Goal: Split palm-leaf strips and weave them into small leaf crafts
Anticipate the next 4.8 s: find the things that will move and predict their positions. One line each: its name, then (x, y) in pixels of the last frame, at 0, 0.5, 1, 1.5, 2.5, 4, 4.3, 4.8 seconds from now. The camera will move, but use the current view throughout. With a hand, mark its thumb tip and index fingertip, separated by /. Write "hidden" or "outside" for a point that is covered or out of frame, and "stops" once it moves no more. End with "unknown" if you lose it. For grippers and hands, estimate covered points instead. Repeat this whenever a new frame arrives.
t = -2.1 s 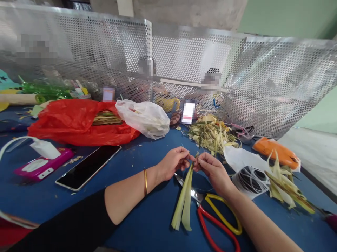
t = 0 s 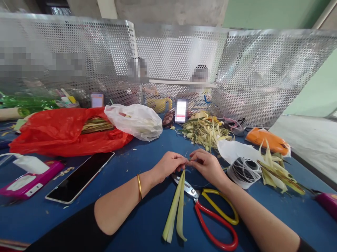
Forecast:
pale green palm-leaf strips: (179, 197) (179, 195) (179, 196) (167, 184) (168, 182) (177, 189) (177, 196) (178, 197)
left hand: (188, 159)/(187, 168) (189, 162)/(187, 161) (190, 166)/(189, 164) (186, 163)/(187, 163) (186, 160)/(187, 163) (182, 149)/(179, 154) (185, 153)/(182, 159) (185, 152)/(183, 157)
right hand: (189, 161)/(191, 166) (189, 168)/(193, 171) (190, 162)/(188, 153) (191, 165)/(191, 163) (188, 165)/(186, 165) (191, 159)/(193, 165) (186, 160)/(190, 166) (184, 163)/(185, 166)

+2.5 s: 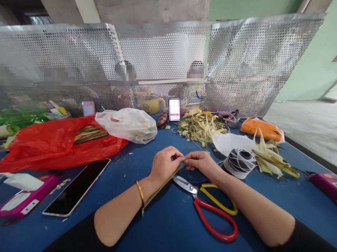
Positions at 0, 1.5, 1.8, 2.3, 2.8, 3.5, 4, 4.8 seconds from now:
pale green palm-leaf strips: (166, 182) (175, 188) (176, 194) (177, 195) (167, 167) (161, 148) (159, 135) (159, 130)
scissors with red and yellow handles: (203, 200) (203, 200) (203, 200) (203, 200) (203, 200) (199, 195) (196, 183) (189, 156)
left hand: (182, 157)/(183, 160) (177, 147)/(174, 153) (181, 151)/(178, 158) (180, 151)/(179, 156) (184, 151)/(183, 153) (180, 137)/(176, 142) (173, 128)/(170, 133) (164, 129)/(164, 136)
right hand: (184, 162)/(183, 162) (185, 156)/(188, 162) (181, 158)/(186, 163) (179, 161)/(181, 164) (190, 147)/(189, 151) (219, 202)/(201, 186) unknown

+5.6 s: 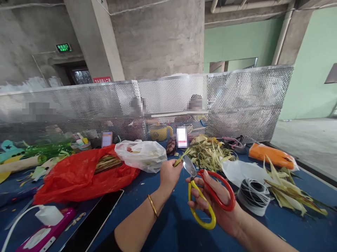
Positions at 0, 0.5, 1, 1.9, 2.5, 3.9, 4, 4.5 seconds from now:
pale green palm-leaf strips: (175, 164) (179, 149) (175, 188) (189, 177) (190, 183) (188, 187) (187, 190) (181, 194)
scissors with red and yellow handles: (202, 186) (203, 195) (198, 199) (193, 202) stops
left hand: (181, 162)/(180, 170) (190, 148)/(186, 152) (178, 163)/(184, 165) (191, 197)/(193, 195) (194, 196)/(195, 205) (192, 193)/(196, 197) (188, 189)/(193, 192) (186, 186)/(188, 189)
right hand: (204, 170)/(191, 181) (202, 199)/(201, 194) (202, 205)/(199, 199) (188, 180)/(195, 190) (190, 179)/(196, 188) (193, 177)/(197, 185) (194, 179)/(196, 183) (183, 222)/(179, 221)

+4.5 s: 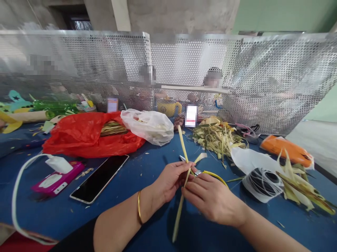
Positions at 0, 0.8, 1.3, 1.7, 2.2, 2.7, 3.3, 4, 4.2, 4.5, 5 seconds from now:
pale green palm-leaf strips: (188, 170) (197, 175) (196, 177) (195, 174) (196, 173) (194, 184) (191, 174) (189, 166) (191, 166) (190, 165) (186, 168)
left hand: (194, 164)/(196, 167) (204, 172)/(204, 185) (200, 169)/(205, 180) (199, 168)/(202, 176) (199, 170)/(203, 177) (207, 185)/(201, 195) (201, 174)/(197, 176) (196, 163)/(197, 163) (197, 163)/(198, 164) (190, 160)/(195, 162) (190, 165)/(191, 160)
right hand: (189, 196)/(184, 194) (204, 158)/(207, 167) (208, 157)/(208, 165) (206, 160)/(204, 158) (203, 163)/(201, 166) (196, 172)/(197, 178) (205, 167)/(204, 173) (204, 165)/(205, 170) (189, 174)/(191, 187) (196, 173)/(194, 179) (197, 179)/(194, 176)

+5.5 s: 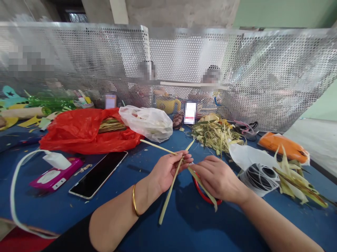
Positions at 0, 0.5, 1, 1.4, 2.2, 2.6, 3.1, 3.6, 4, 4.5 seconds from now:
pale green palm-leaf strips: (184, 160) (197, 191) (183, 172) (181, 166) (189, 166) (192, 170) (185, 162) (195, 164) (196, 167) (191, 164)
left hand: (184, 155)/(188, 154) (213, 193)/(212, 201) (189, 160)/(193, 165) (185, 157)/(190, 159) (190, 154)/(196, 161) (191, 162)/(199, 162) (188, 158)/(190, 152) (202, 168)/(203, 168) (205, 172)/(201, 172) (198, 162)/(196, 162)
right hand: (198, 174)/(190, 172) (191, 169)/(196, 176) (190, 188)/(187, 194) (185, 196)/(180, 190) (200, 159)/(200, 163) (193, 165)/(195, 170) (193, 171)/(192, 167) (204, 163)/(199, 163) (202, 162)/(203, 167) (199, 160)/(199, 163)

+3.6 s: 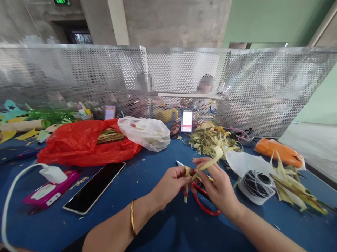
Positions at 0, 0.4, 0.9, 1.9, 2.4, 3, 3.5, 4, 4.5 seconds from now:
pale green palm-leaf strips: (191, 172) (193, 175) (188, 173) (189, 173) (191, 172) (197, 187) (202, 187) (188, 173) (186, 172)
left hand: (198, 177)/(200, 176) (200, 181)/(198, 180) (194, 171)/(192, 170) (194, 173)/(188, 175) (195, 174)/(189, 176) (200, 196)/(198, 194) (201, 191)/(203, 206) (197, 175)/(194, 184) (195, 174)/(193, 181)
right hand: (200, 171)/(195, 172) (198, 170)/(200, 175) (196, 168)/(196, 171) (203, 163)/(206, 177) (195, 172)/(200, 186) (196, 173)/(203, 180) (210, 155)/(210, 164) (200, 171)/(199, 176) (184, 196)/(182, 197)

